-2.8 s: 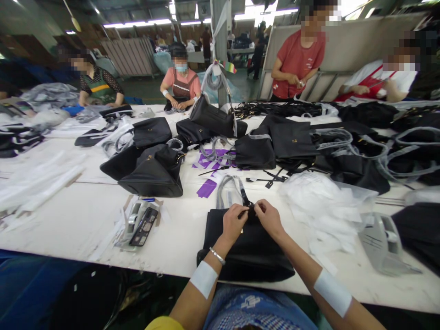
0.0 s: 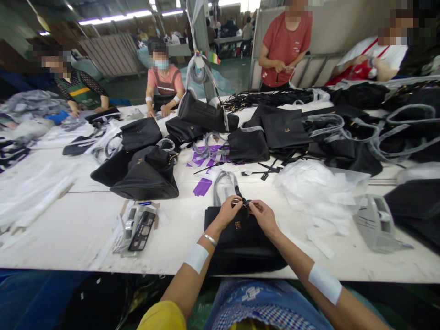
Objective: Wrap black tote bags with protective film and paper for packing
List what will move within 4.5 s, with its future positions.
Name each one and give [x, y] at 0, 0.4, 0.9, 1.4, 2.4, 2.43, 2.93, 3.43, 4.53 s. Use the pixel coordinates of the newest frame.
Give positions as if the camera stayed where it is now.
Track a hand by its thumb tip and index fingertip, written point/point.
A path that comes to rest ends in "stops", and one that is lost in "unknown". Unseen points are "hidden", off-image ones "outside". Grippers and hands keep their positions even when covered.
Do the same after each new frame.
black tote bag with wrapped handles: [244, 240] [243, 239] [239, 241] [245, 238] [247, 241] [246, 240] [245, 242] [261, 257] [266, 253]
small white wrapping paper strip: hidden hidden hidden hidden [289, 216] [285, 215] [259, 230] [274, 264] [279, 272]
left hand: [243, 204]/[243, 203] [251, 216]/[246, 219] [242, 217]/[244, 218] [248, 217]/[247, 216] [253, 217]/[253, 218] [254, 217]/[253, 217] [253, 220]/[252, 219] [270, 242]/[265, 238] [281, 257]/[264, 247]
right hand: [251, 203]/[249, 206] [250, 195]/[251, 197] [246, 218]/[243, 223] [293, 237]/[290, 233] [283, 212]/[286, 215] [281, 211]/[284, 214] [261, 244]/[266, 243] [268, 228]/[267, 236] [277, 230]/[273, 233]

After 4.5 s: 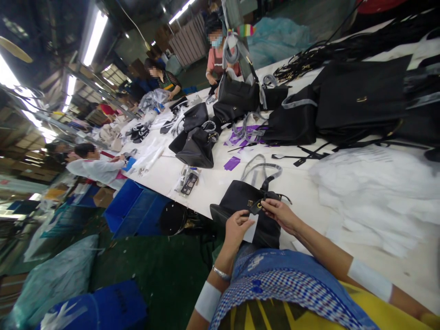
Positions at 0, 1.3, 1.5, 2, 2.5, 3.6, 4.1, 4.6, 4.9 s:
small white wrapping paper strip: [251, 229] [251, 229] [251, 229] [251, 223] [255, 222] [258, 216] [259, 213] [259, 210] [261, 205]
left hand: [255, 221]/[249, 213] [256, 222]/[250, 213] [256, 223]/[250, 213] [255, 216]/[251, 210] [260, 213]/[255, 209] [264, 202]/[260, 201] [263, 198]/[261, 198] [260, 205]/[259, 205] [259, 208]/[262, 207]

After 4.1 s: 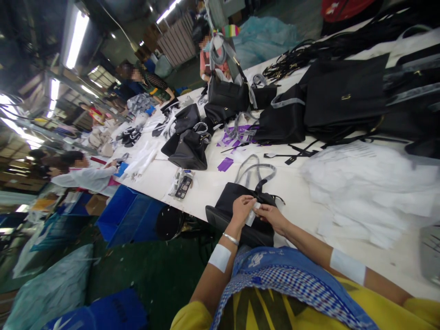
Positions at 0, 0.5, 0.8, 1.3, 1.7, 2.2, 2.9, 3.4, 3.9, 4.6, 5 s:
small white wrapping paper strip: [252, 214] [252, 212] [254, 207] [253, 209] [253, 206] [254, 207] [255, 207] [256, 206] [256, 206] [250, 216] [251, 216]
piece of clear tape: hidden hidden hidden hidden hidden hidden outside outside outside [253, 210] [254, 212]
left hand: [255, 199]/[253, 199] [252, 206]/[252, 206] [251, 210]/[254, 208] [252, 207]/[252, 208] [256, 209]/[254, 209] [256, 210]/[253, 209] [257, 210]/[254, 208] [258, 209]/[255, 207] [257, 209]/[256, 208] [253, 215]/[256, 214] [253, 216]/[254, 213]
right hand: [253, 210]/[258, 213] [254, 204]/[255, 208] [254, 202]/[255, 208] [253, 206]/[252, 209] [254, 207]/[254, 209] outside outside outside [426, 281]/[427, 290] [252, 208]/[257, 214] [253, 212]/[257, 216]

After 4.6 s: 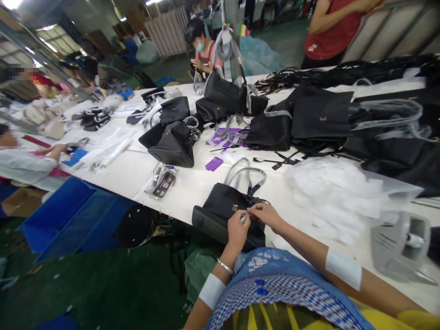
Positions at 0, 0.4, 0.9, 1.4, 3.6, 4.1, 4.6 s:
black tote bag with wrapped handles: [229, 216] [229, 217] [229, 219] [229, 219] [158, 119] [158, 131] [158, 131]
left hand: [249, 216]/[250, 215] [248, 217]/[249, 214] [247, 214]/[245, 210] [249, 214]/[248, 219] [123, 147]/[113, 137] unknown
right hand: [247, 209]/[251, 215] [248, 213]/[251, 217] [249, 215]/[249, 214] [247, 212]/[247, 210] [187, 111]/[189, 105] unknown

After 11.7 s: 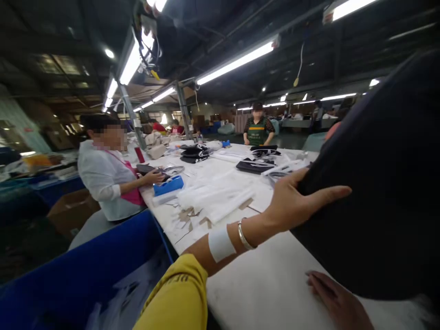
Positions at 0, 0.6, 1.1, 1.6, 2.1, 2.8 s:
black tote bag with wrapped handles: [378, 192] [212, 129] [211, 162] [211, 162] [211, 162] hidden
black tote bag with wrapped handles: hidden outside outside outside [352, 214] [227, 163]
left hand: [352, 190]/[335, 182] [232, 141]/[229, 133] [422, 234]/[418, 223] outside unknown

